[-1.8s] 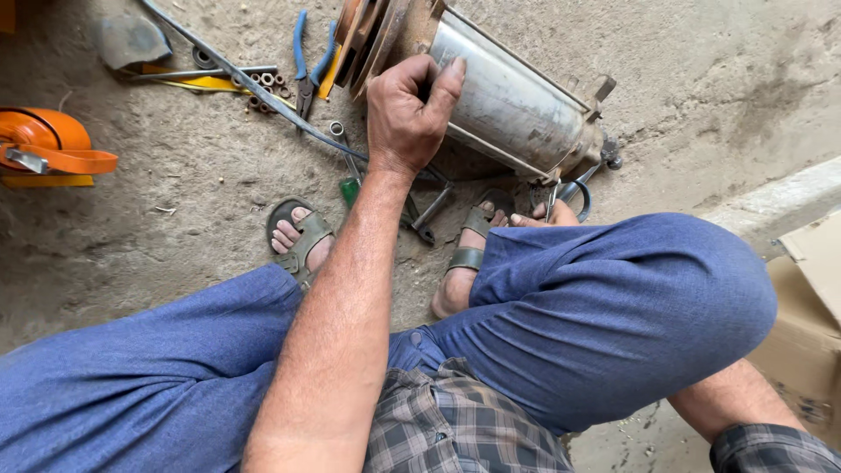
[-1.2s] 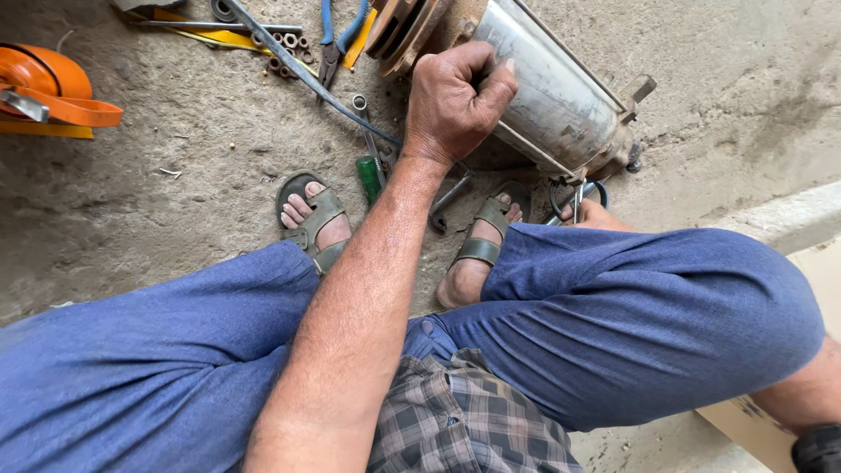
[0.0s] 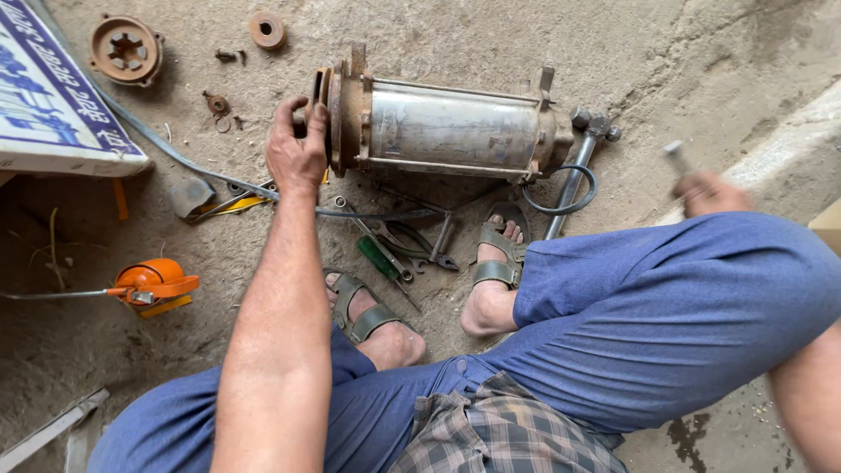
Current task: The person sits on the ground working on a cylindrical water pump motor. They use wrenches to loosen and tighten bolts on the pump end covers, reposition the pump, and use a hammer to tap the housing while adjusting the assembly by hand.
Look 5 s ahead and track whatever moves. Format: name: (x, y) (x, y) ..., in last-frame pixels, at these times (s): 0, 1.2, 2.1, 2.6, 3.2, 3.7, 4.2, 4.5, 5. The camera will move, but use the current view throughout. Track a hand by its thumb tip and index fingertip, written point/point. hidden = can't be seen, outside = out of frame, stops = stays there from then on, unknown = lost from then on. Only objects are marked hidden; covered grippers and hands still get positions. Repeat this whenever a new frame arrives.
cylindrical steel water pump motor: (447, 127) (435, 116) (440, 117) (453, 121) (450, 118) (455, 109) (456, 108) (463, 109) (456, 108)
small steel wrench: (681, 166) hidden (439, 279) stops
small steel wrench: hidden (124, 209) (275, 285) (334, 315) (334, 315) (334, 315) (334, 315) (334, 315) hidden
left hand: (320, 108)/(303, 103) (252, 230)/(261, 199) (312, 114)/(282, 86) (327, 54)/(317, 56) (340, 199)/(287, 170) (337, 117)/(312, 86) (330, 120)/(313, 85) (285, 235)/(275, 217) (371, 141)/(318, 85)
right hand: (687, 179)/(679, 194) (466, 239)/(476, 239) (522, 157)/(557, 142) (529, 159)/(569, 136) (532, 155)/(554, 131) (537, 154)/(556, 134) stops

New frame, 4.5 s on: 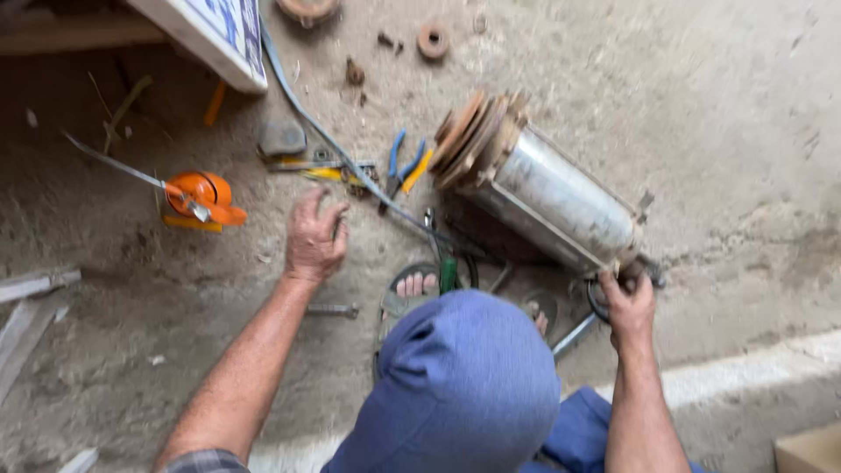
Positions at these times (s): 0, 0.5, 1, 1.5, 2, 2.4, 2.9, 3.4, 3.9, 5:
cylindrical steel water pump motor: (552, 197) (556, 198) (547, 210) (540, 204) (569, 143) (573, 136) (567, 163) (562, 163) (559, 165) (567, 166)
steel-handled hammer: (578, 331) (578, 331) (578, 331) (578, 331) (578, 331) (578, 331) (578, 331) (642, 321) (607, 338) (636, 360)
left hand: (342, 219)/(344, 199) (476, 186)/(455, 114) (470, 213)/(438, 138) (464, 197)/(418, 143) (512, 50)/(454, 66) (516, 41)/(459, 52) (489, 33)/(475, 40) (486, 27)/(469, 53) (488, 19)/(457, 47) (501, 26)/(472, 47)
right hand: (605, 265)/(619, 254) (606, 268)/(619, 259) (603, 272)/(621, 263) (629, 250)/(673, 233) (663, 169)/(675, 165) (688, 158)/(679, 175) (625, 300)/(639, 318) (605, 310)/(603, 311) (571, 322)/(584, 327) (593, 329)/(595, 338)

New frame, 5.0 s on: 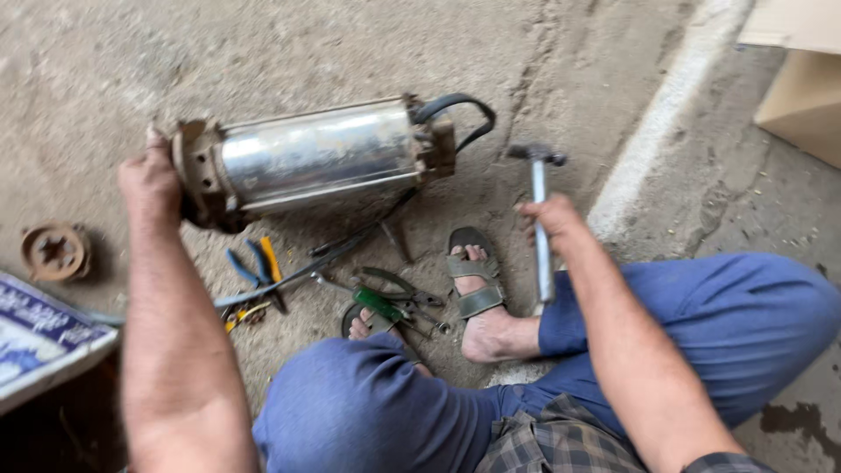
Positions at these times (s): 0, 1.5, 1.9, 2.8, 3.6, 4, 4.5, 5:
small steel wrench: (428, 319) (428, 319) (415, 312) (415, 256) (458, 190) (444, 189) stops
small steel wrench: hidden hidden (314, 358) hidden (240, 275) (268, 296) (285, 291) (228, 228)
left hand: (160, 124)/(176, 150) (343, 418)/(335, 412) (329, 369)/(324, 368) (221, 218)/(232, 228) (248, 268)/(238, 269) (225, 273)/(240, 266) (273, 269)/(283, 264) (230, 232)/(225, 226)
right hand: (515, 203)/(525, 205) (393, 282)/(398, 271) (424, 315)/(429, 315) (413, 263)/(425, 269) (458, 196)/(463, 194) (444, 200)/(448, 185) (431, 190)/(437, 199) (441, 192)/(432, 200)

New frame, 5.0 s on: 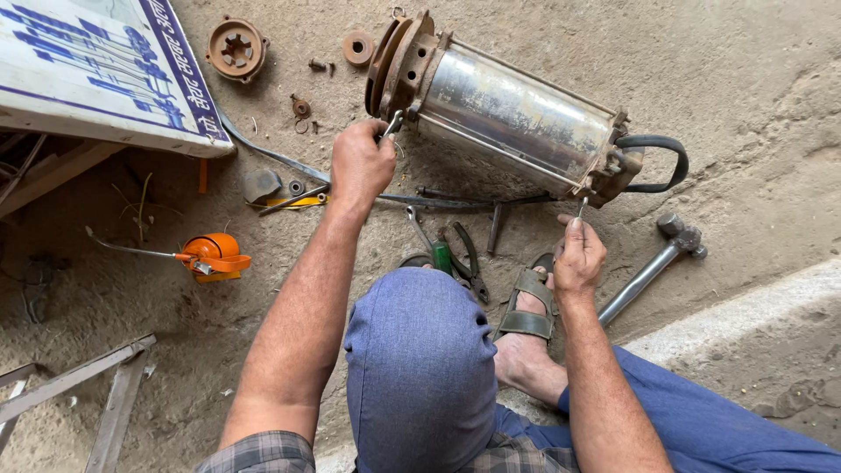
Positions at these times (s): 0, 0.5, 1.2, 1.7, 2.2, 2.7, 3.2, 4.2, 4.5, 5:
small steel wrench: (581, 214) (573, 216) (593, 209) (596, 202) (596, 209) (586, 206) (582, 200) stops
small steel wrench: (390, 129) (406, 109) (398, 99) (397, 100) (398, 109) (399, 110) (396, 114) (401, 111) stops
left hand: (391, 133)/(388, 125) (403, 135)/(395, 139) (401, 107)/(396, 77) (411, 109)/(405, 88) (403, 117)/(402, 105) stops
right hand: (576, 220)/(557, 221) (565, 215)/(554, 210) (594, 204)/(565, 211) (595, 194)/(567, 200) (596, 200)/(565, 206) (585, 194)/(555, 202) (580, 192)/(551, 207) (589, 185)/(561, 201) (587, 183)/(559, 202) (589, 186)/(558, 215)

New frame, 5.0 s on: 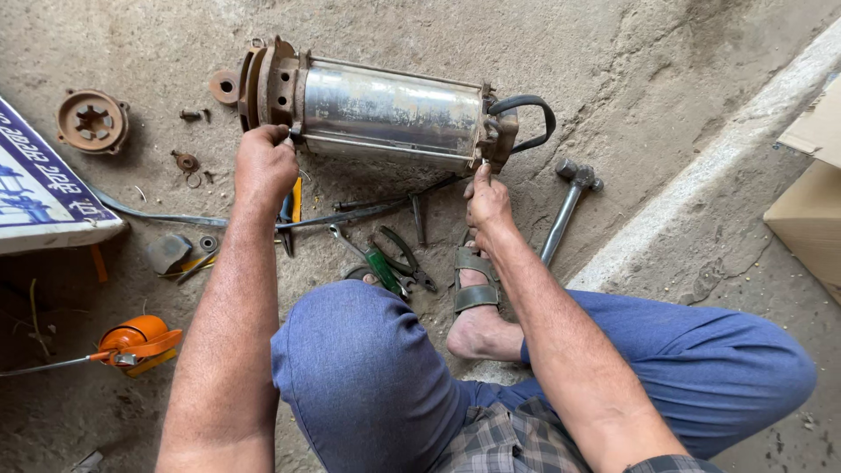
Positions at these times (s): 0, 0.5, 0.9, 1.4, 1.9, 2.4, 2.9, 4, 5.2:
small steel wrench: (484, 167) (483, 165) (486, 206) (478, 267) (472, 260) (503, 185) (559, 93) (509, 75) (508, 74)
small steel wrench: (289, 138) (293, 136) (292, 130) (248, 76) (276, 39) (303, 4) outside outside hidden
left hand: (287, 145)/(285, 130) (292, 139)/(287, 127) (277, 148)/(275, 145) (244, 90)/(236, 95) (283, 18)/(279, 15) outside outside outside outside
right hand: (485, 157)/(467, 192) (484, 155)/(472, 185) (481, 208)/(483, 211) (489, 276)/(486, 261) (475, 272)/(476, 264) (521, 194)/(522, 185) (574, 90)/(572, 85) (526, 13)/(524, 9) outside

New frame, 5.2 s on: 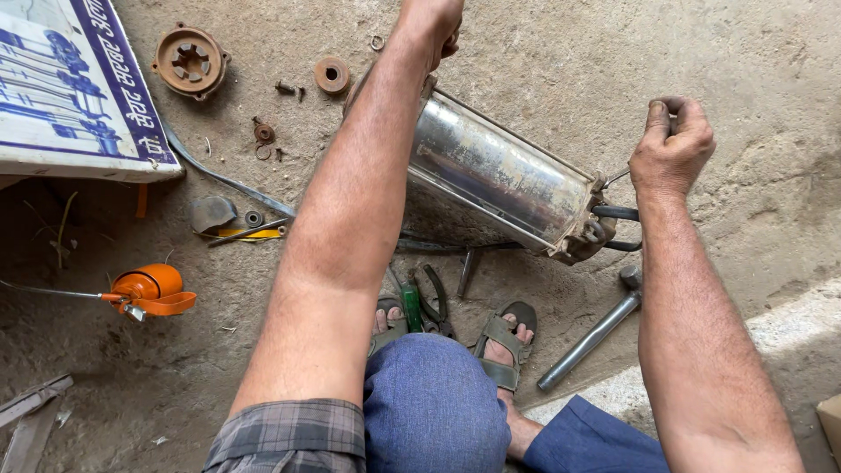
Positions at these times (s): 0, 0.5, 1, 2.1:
small steel wrench: (623, 172) (621, 174) (619, 165) (540, 303)
right hand: (660, 99)/(658, 100) (643, 109)/(648, 103) (631, 89)/(640, 89) (548, 292)/(538, 305)

